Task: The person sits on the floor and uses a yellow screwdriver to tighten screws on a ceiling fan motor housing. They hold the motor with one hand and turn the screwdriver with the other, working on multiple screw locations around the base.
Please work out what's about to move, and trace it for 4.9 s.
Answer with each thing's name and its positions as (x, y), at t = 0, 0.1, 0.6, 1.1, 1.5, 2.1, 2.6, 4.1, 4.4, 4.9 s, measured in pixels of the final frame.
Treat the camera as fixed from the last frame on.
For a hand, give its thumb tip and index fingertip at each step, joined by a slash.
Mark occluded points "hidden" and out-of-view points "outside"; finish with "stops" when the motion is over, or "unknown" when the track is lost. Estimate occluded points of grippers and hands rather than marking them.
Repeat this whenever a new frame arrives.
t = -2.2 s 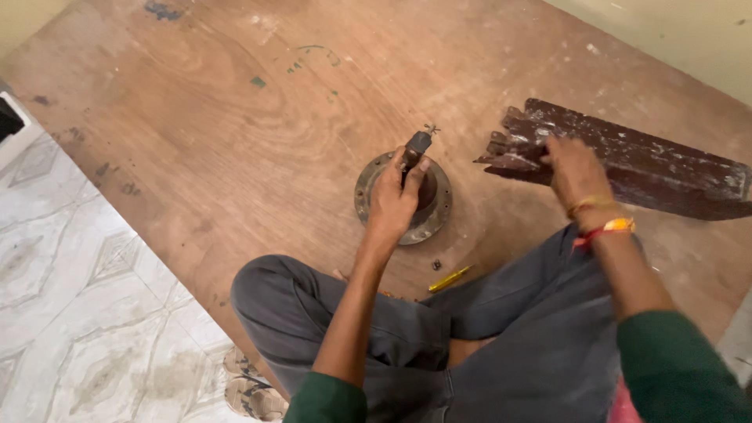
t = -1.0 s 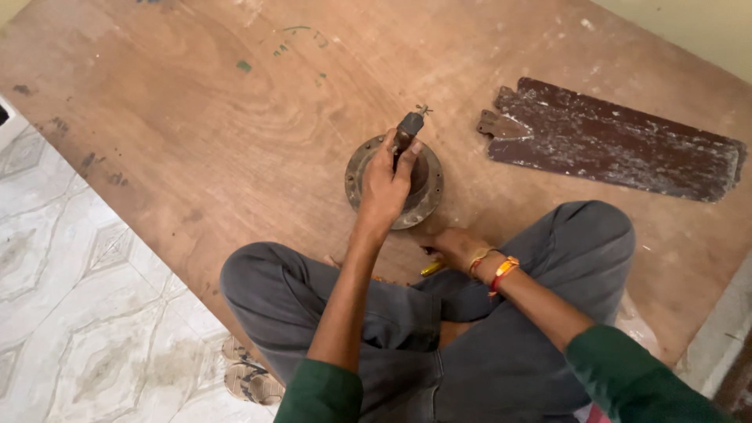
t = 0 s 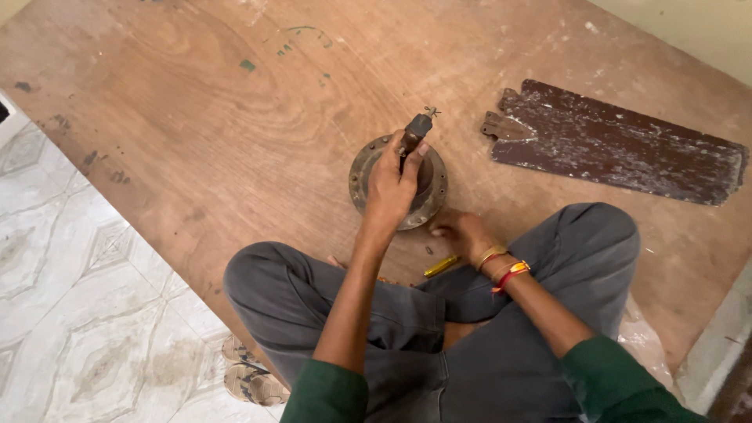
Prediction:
right hand: (438, 234)/(436, 227) (447, 214)/(448, 208) (448, 191)/(451, 188) (442, 191)/(447, 188) (441, 187)/(449, 183) (448, 195)/(461, 186) (439, 196)/(454, 194) stops

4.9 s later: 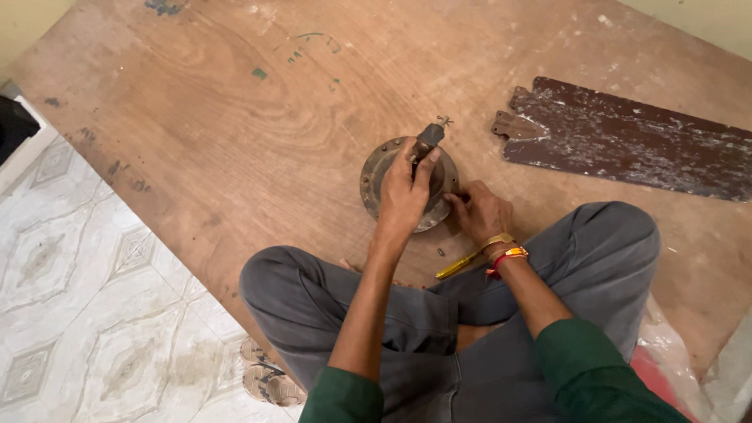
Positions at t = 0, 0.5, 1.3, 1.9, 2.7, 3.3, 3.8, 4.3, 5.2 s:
small dark screw: (441, 251) (441, 251) (441, 251) (441, 251) (441, 251) (440, 251) (447, 215) (454, 178) (449, 179)
right hand: (445, 197)/(459, 194) (451, 198)/(459, 192) (450, 200)/(454, 192) (451, 197)/(452, 190) (456, 205)/(451, 195) (445, 259)/(437, 246) (445, 232)/(437, 231) (460, 179)/(458, 174) (454, 179)/(453, 177)

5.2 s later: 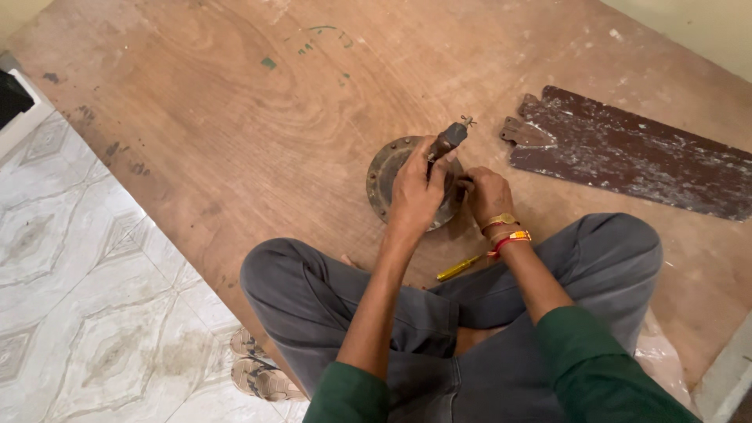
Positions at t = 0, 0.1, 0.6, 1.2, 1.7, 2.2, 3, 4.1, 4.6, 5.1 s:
yellow screwdriver: (458, 269) (458, 269) (458, 269) (458, 269) (458, 269) (458, 269) (458, 269) (444, 279) (449, 253) (484, 189)
right hand: (464, 181)/(463, 180) (461, 181)/(465, 181) (463, 181)/(474, 184) (468, 186)/(463, 181) (459, 180)/(469, 181) (457, 172)/(467, 183) (458, 178)/(472, 181) (445, 274)/(435, 266) (450, 244)/(443, 231) (491, 187)/(497, 180)

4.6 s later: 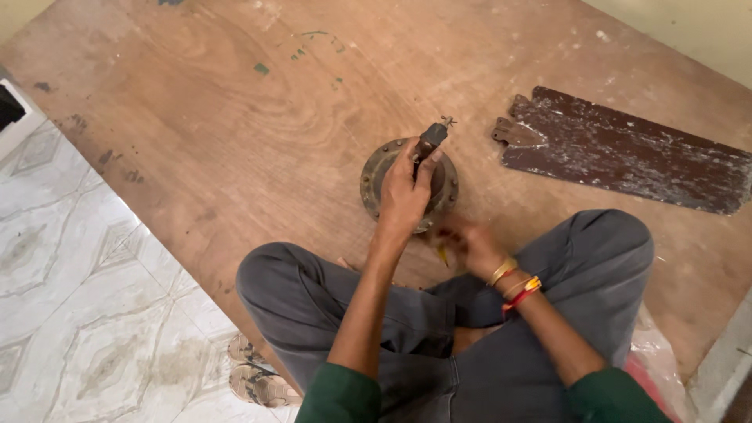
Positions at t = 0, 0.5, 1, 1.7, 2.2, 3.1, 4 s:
yellow screwdriver: (443, 251) (475, 187) (476, 188) (476, 189) (475, 192) (472, 192) (462, 185)
right hand: (445, 243)/(438, 230) (483, 186)/(488, 178) (480, 186)/(490, 179) (485, 186)/(496, 185) (487, 187)/(498, 186) (479, 189)/(494, 188) (458, 188)/(465, 176)

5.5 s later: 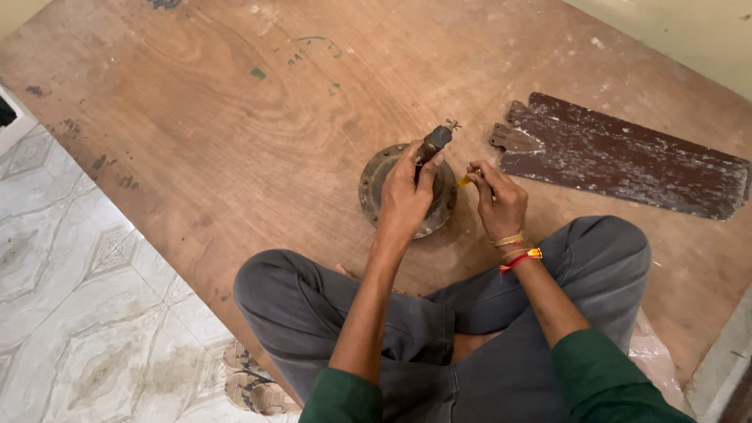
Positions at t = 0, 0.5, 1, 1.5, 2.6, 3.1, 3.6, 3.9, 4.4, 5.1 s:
right hand: (474, 174)/(475, 161) (469, 181)/(472, 170) (472, 177)/(475, 166) (466, 185)/(461, 163) (459, 176)/(457, 149) (457, 178)/(461, 157) (457, 175)/(461, 155) (462, 178)/(464, 157) (454, 179)/(462, 170) (452, 164)/(472, 165)

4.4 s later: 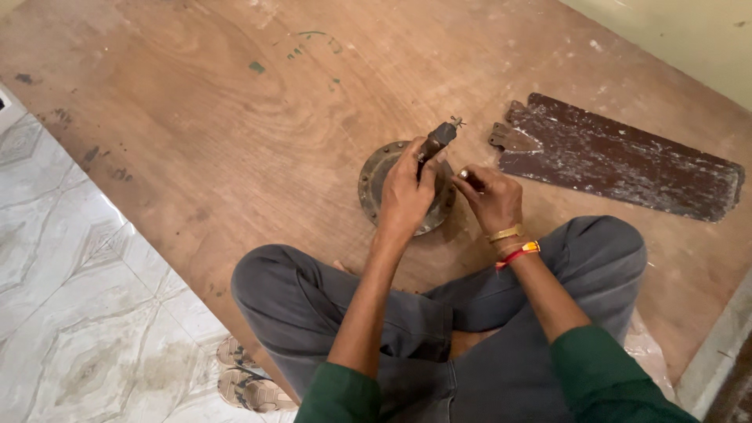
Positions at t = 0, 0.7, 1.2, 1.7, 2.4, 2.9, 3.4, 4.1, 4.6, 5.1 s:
ceiling fan motor with downrod: (410, 186) (409, 187) (406, 185) (408, 189) (438, 187) (431, 183) (427, 178) (436, 181) (434, 187) (431, 181)
yellow screwdriver: (462, 176) (455, 180) (455, 178) (476, 192) (444, 234) (456, 232) (471, 235) (466, 237) stops
left hand: (432, 160)/(430, 138) (432, 162)/(429, 140) (432, 159)/(430, 136) (419, 148)/(414, 136) (438, 154)/(440, 136) (430, 145)/(428, 133) (413, 143)/(410, 128) (422, 112)/(403, 87) (441, 96)/(404, 112) (424, 115)/(424, 90)
right hand: (453, 179)/(462, 170) (451, 164)/(471, 165) (455, 183)/(463, 173) (484, 199)/(493, 206) (435, 235)/(432, 233) (448, 231)/(448, 225) (466, 228)/(461, 229) (461, 231)/(456, 230) stops

